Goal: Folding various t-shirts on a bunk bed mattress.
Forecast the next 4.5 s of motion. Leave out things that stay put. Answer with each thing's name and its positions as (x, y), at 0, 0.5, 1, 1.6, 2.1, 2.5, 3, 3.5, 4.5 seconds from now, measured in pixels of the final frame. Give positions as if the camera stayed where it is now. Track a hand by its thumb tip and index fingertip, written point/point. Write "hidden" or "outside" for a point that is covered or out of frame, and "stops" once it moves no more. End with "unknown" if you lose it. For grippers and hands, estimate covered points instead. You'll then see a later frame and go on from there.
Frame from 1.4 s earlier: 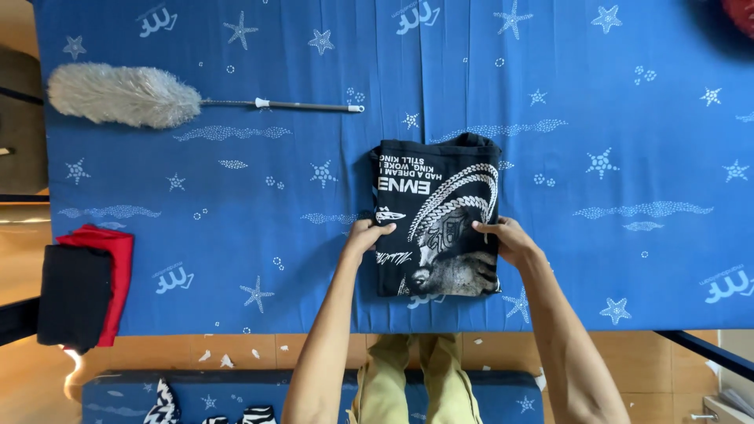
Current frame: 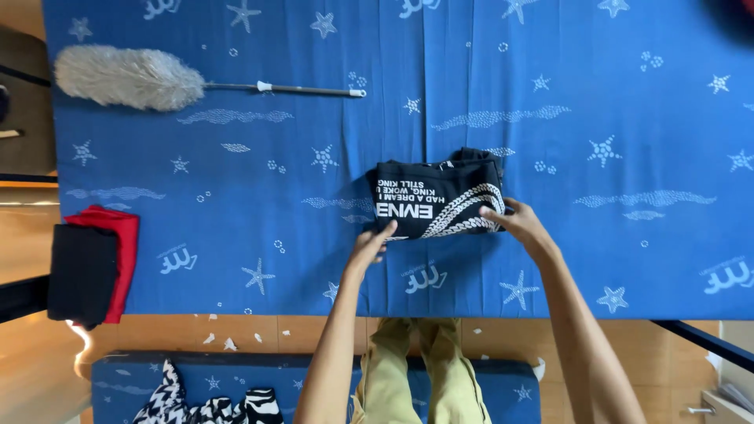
black t-shirt with white print: (438, 197) (448, 193) (439, 196) (447, 208) (404, 274) (317, 330) (249, 360) (57, 401) (100, 372)
left hand: (397, 227)/(390, 234) (400, 209)/(370, 197) (409, 212)/(402, 184) (410, 219)/(396, 207) (380, 309)/(380, 305) (307, 371)/(311, 363) (253, 393)/(247, 384) outside (99, 399)/(111, 395)
right hand: (480, 212)/(497, 201) (490, 186)/(509, 177) (464, 197)/(471, 169) (484, 214)/(495, 215) (430, 257)/(437, 248) (328, 295)/(336, 282) (246, 342)/(254, 327) (42, 376)/(50, 361) (98, 352)/(118, 332)

